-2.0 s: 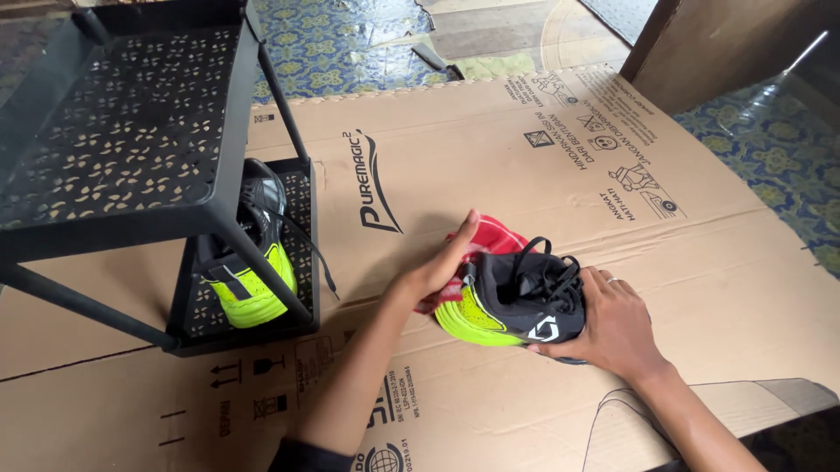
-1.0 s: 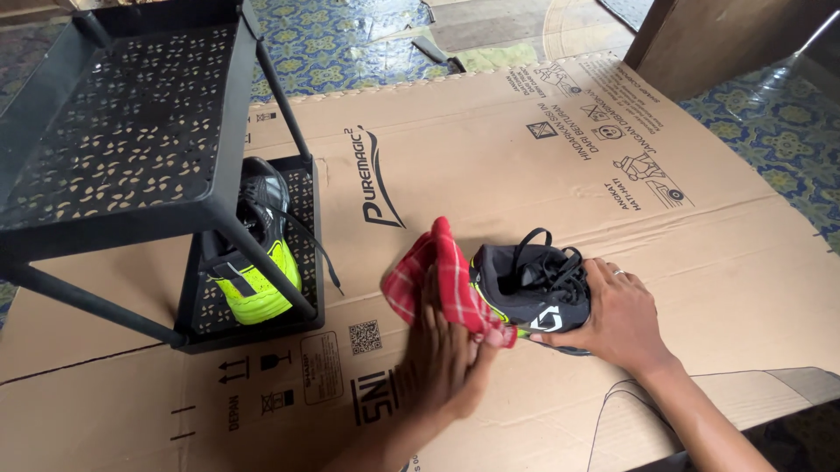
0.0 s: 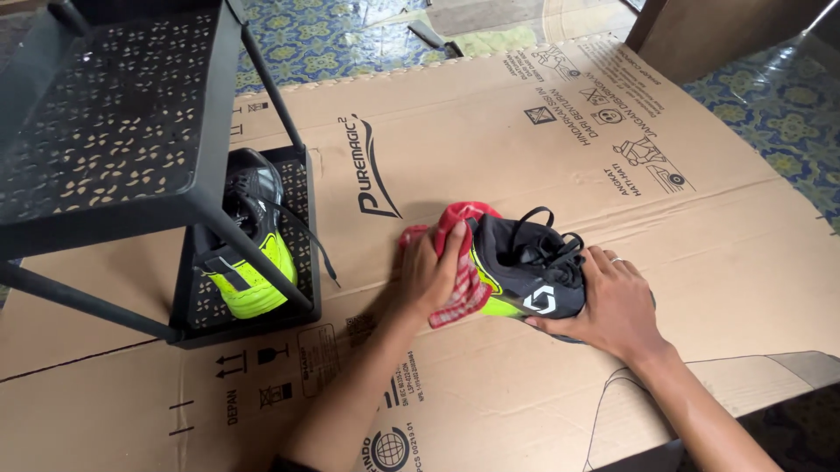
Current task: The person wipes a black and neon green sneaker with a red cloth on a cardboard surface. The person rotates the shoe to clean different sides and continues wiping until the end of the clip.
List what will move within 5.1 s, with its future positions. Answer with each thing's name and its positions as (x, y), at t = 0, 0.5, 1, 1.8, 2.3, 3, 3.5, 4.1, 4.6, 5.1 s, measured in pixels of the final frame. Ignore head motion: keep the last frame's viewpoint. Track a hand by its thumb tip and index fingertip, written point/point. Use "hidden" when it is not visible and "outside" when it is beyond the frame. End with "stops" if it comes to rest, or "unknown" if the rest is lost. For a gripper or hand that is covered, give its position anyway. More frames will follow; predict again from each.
red checked cloth: (459, 262) (462, 258) (457, 276) (444, 300) (388, 189) (473, 241) (482, 236) (442, 271) (455, 291) (457, 264)
left hand: (461, 225)/(458, 235) (454, 226)/(457, 243) (500, 328)/(451, 265) (442, 286)/(435, 276) (394, 202)/(379, 172) (475, 201)/(501, 220) (487, 210)/(505, 237) (458, 300)/(452, 244) (456, 319)/(437, 267) (450, 252)/(458, 228)
right hand: (527, 322)/(581, 265) (525, 322)/(579, 256) (528, 325)/(574, 256) (529, 320)/(584, 251) (529, 320)/(582, 259) (534, 328)/(571, 257) (533, 328)/(569, 257) (534, 331)/(574, 257) (533, 330)/(568, 255) (535, 329)/(564, 252)

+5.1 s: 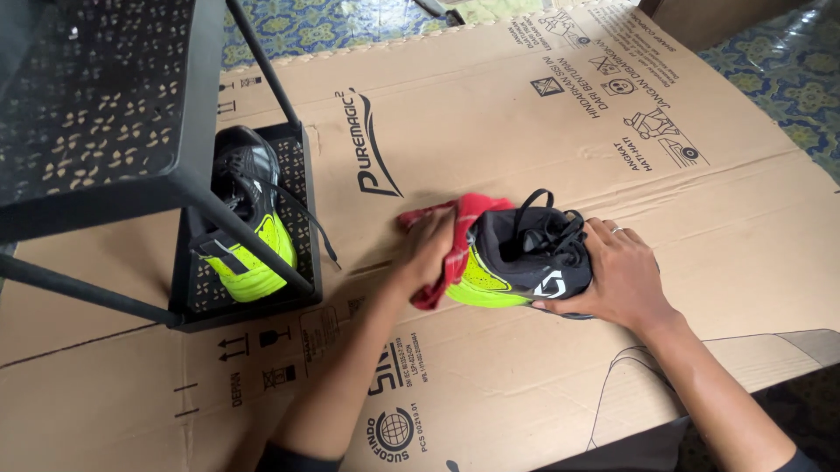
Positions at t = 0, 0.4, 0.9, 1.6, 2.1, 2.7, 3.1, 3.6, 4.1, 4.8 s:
red checked cloth: (458, 239) (459, 231) (458, 236) (457, 256) (462, 239) (464, 236) (454, 248) (452, 258) (456, 236) (471, 244)
left hand: (451, 227)/(459, 202) (481, 197)/(489, 227) (451, 247)/(463, 225) (466, 279)/(445, 229) (456, 235)/(465, 208) (481, 211)/(499, 231) (462, 233)/(487, 230) (459, 278)/(447, 235) (496, 258)/(446, 215) (517, 285)/(470, 240)
right hand: (538, 304)/(569, 226) (537, 303)/(570, 223) (537, 305)/(574, 227) (540, 309)/(572, 225) (540, 310)/(569, 224) (539, 309)/(571, 226) (539, 312)/(574, 234) (538, 317)/(575, 231) (521, 304)/(586, 247) (526, 325)/(572, 283)

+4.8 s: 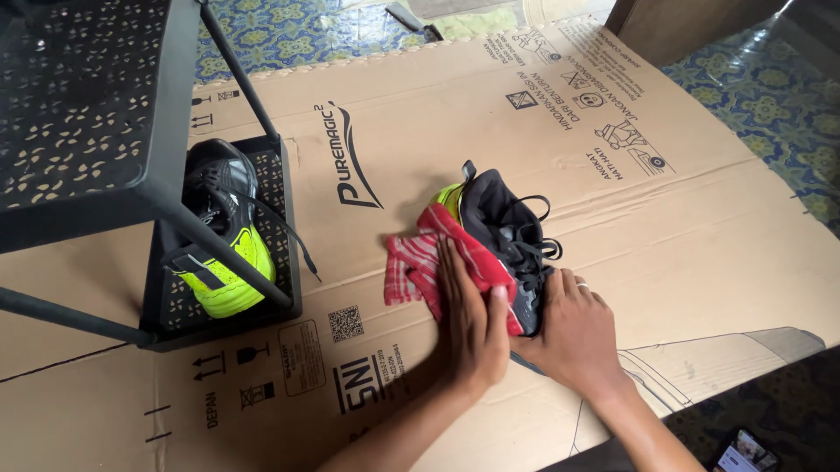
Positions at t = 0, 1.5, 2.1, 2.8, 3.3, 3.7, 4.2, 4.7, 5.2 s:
red checked cloth: (453, 249) (441, 242) (448, 251) (438, 190) (437, 255) (426, 231) (456, 192) (434, 193) (445, 258)
left hand: (497, 288)/(452, 245) (483, 284)/(450, 233) (483, 266)/(436, 231) (445, 188)/(451, 167) (461, 274)/(435, 235) (450, 238)/(430, 199) (458, 157)/(471, 189) (446, 205)/(450, 176) (473, 284)/(447, 240)
right hand: (508, 327)/(551, 285) (499, 334)/(548, 293) (501, 338)/(547, 287) (492, 339)/(548, 280) (491, 334)/(548, 286) stops

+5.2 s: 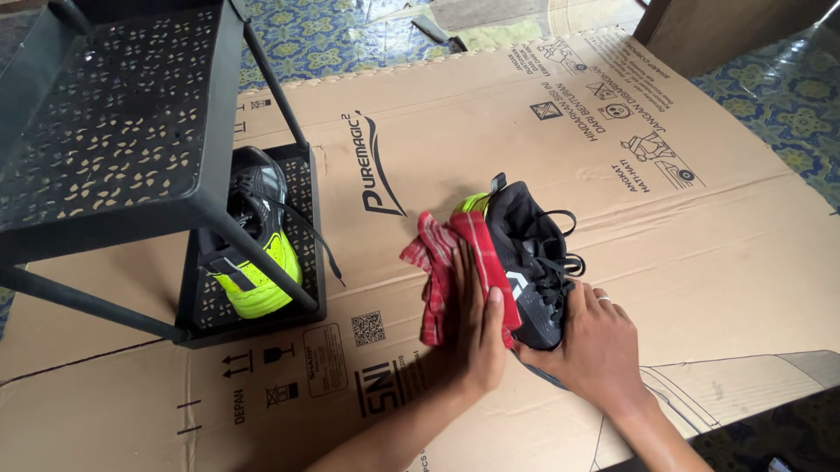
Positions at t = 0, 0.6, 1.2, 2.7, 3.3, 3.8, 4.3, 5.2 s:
black and neon green sneaker: (530, 269) (526, 272) (526, 273) (528, 276) (528, 277) (529, 270) (547, 265) (547, 265)
red checked cloth: (467, 266) (451, 205) (445, 227) (441, 236) (464, 272) (456, 275) (433, 275) (476, 286)
left hand: (494, 293)/(469, 248) (463, 190)/(473, 170) (469, 234)/(464, 193) (467, 238)/(466, 204) (465, 274)/(458, 240) (487, 287)/(447, 234) (425, 274)/(417, 230) (453, 343)/(452, 293)
right hand: (516, 343)/(573, 291) (515, 346)/(568, 293) (514, 346)/(573, 295) (513, 350)/(571, 293) (516, 351)/(571, 301) (528, 342)/(577, 277) (491, 348)/(530, 290) (535, 273)/(495, 269)

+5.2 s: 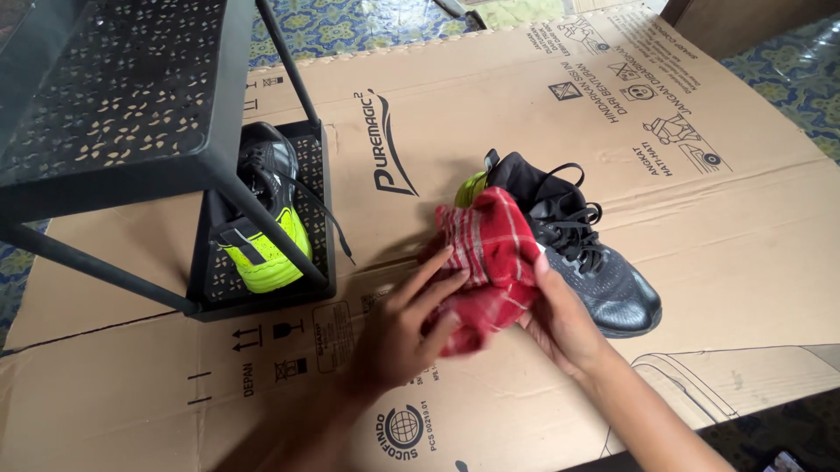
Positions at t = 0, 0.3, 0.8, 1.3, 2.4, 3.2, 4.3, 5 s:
red checked cloth: (486, 266) (485, 267) (465, 308) (485, 288) (465, 311) (462, 323) (486, 360) (467, 353)
left hand: (461, 322)/(462, 272) (464, 277)/(455, 278) (451, 242)/(436, 238) (492, 379)/(455, 245) (402, 282)/(392, 257) (449, 324)/(430, 271) (419, 397)/(426, 371) (391, 333)/(425, 300)
right hand: (547, 254)/(506, 250) (474, 354)/(465, 282) (499, 275)/(476, 285) (516, 256)/(490, 260) (500, 341)/(519, 298) (524, 336)/(525, 314) (538, 398)/(535, 378) (531, 398)/(538, 388)

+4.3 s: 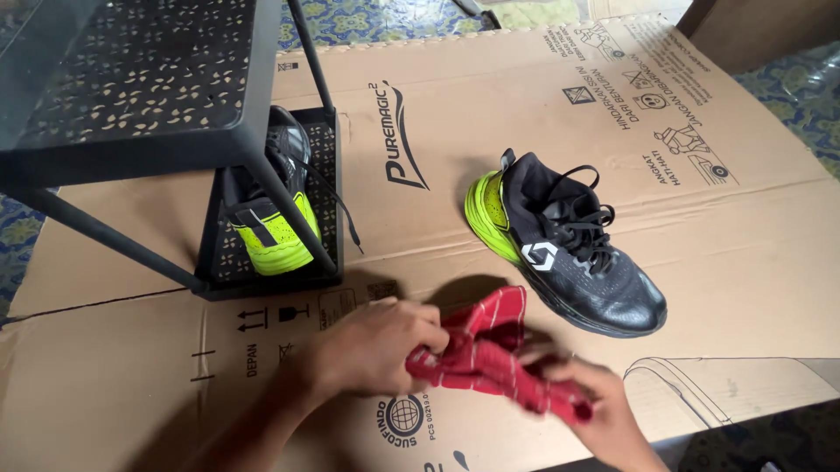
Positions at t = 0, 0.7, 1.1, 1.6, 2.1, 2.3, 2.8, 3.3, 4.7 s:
red checked cloth: (488, 357) (470, 348) (476, 367) (463, 353) (455, 331) (454, 334) (452, 310) (481, 293) (444, 237)
left hand: (421, 388)/(429, 363) (398, 323)/(433, 293) (407, 375)/(435, 359) (365, 341)/(390, 328) (421, 319)/(396, 258) (424, 332)/(389, 271) (425, 301)/(416, 262) (421, 307)/(412, 294) (417, 245)/(444, 233)
right hand: (537, 397)/(535, 377) (529, 398)/(537, 388) (513, 454)/(532, 433) (532, 411)/(542, 392) (526, 314)/(532, 289) (487, 326)/(515, 271) (501, 316)/(500, 272) (534, 288)/(551, 235) (466, 279)/(454, 242)

